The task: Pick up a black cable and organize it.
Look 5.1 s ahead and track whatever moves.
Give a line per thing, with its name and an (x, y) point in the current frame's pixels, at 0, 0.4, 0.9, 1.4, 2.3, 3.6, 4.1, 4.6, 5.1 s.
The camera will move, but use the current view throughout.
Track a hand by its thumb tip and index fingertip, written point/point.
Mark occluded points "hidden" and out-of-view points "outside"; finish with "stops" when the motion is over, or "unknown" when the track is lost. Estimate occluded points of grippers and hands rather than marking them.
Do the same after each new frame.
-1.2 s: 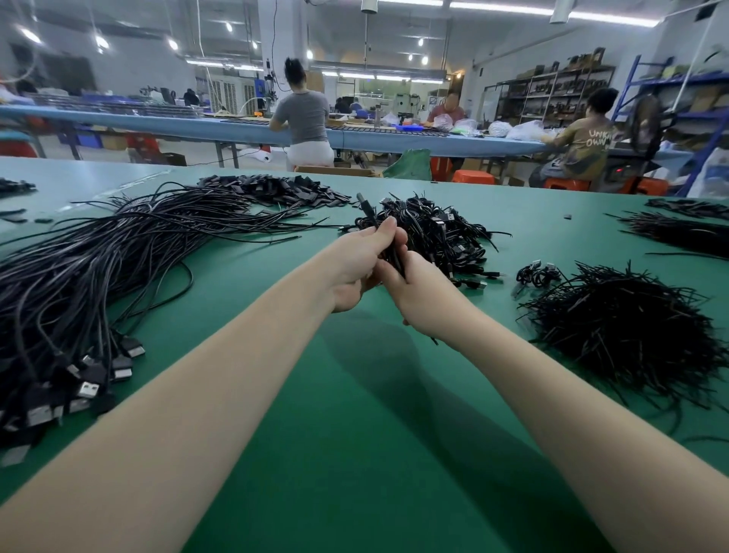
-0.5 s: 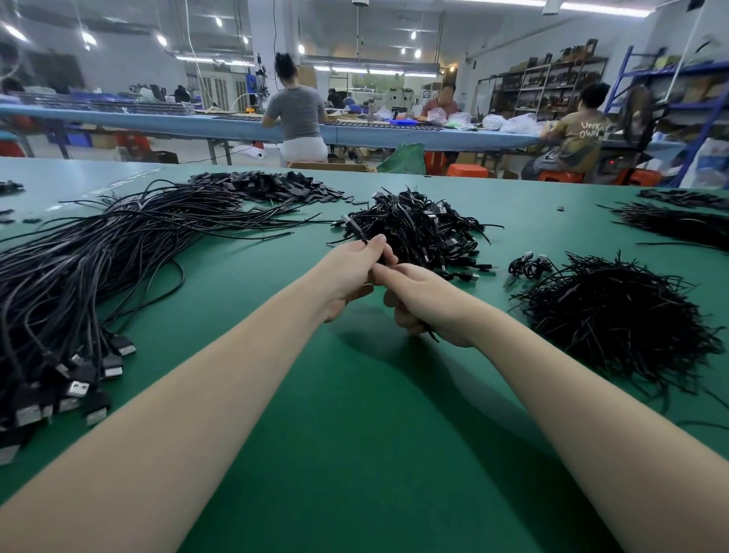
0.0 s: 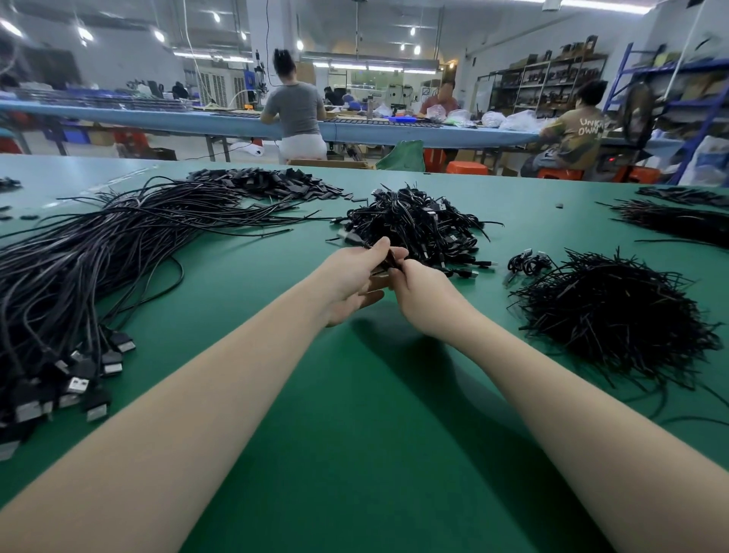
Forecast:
coiled black USB cable: (388, 262) (391, 284) (359, 259) (353, 258) (354, 258) (420, 268) (373, 261) (378, 288) (389, 226)
black twist tie: hidden hidden hidden hidden hidden (463, 254) (419, 251) (382, 248) (379, 250)
left hand: (391, 239)/(407, 255) (385, 283)/(392, 275) (367, 266)/(353, 281) (366, 260)/(351, 284) (365, 275)/(366, 257) (418, 273)/(400, 282) (373, 251)/(375, 264) (386, 257)/(384, 285) (377, 252)/(373, 233)
right hand: (391, 268)/(391, 283) (391, 286)/(402, 298) (441, 243)/(452, 224) (512, 282)/(518, 281) (364, 250)/(364, 251) (415, 265)/(419, 260) (378, 264)/(376, 270) (408, 269)/(400, 266) (389, 239)/(395, 244)

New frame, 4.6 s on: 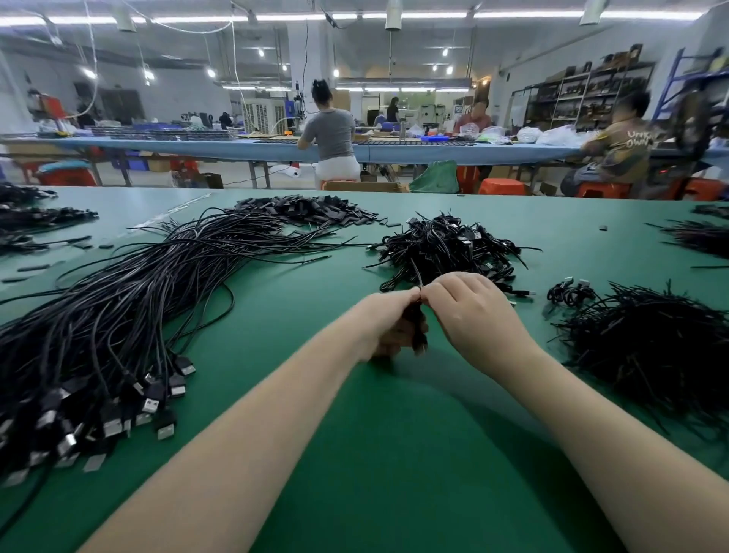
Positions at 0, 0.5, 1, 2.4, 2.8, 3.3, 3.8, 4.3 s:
coiled black USB cable: (416, 322) (426, 263) (404, 293) (414, 296) (413, 290) (408, 287) (395, 305) (438, 229)
black twist tie: (419, 283) (417, 286) (416, 291) (418, 290) (420, 285) (415, 290) (409, 298) hidden
left hand: (423, 290)/(422, 319) (414, 287)/(410, 269) (407, 288)/(410, 297) (414, 284)/(419, 283) (404, 291)/(428, 276) (416, 293)/(419, 286) (412, 294)/(423, 293) (377, 303)/(397, 297)
right hand: (445, 303)/(437, 300) (427, 275)/(432, 281) (429, 295)/(430, 298) (425, 293)/(426, 296) (433, 288)/(432, 292) (420, 293)/(416, 293) (426, 300)/(429, 305) (446, 245)/(447, 246)

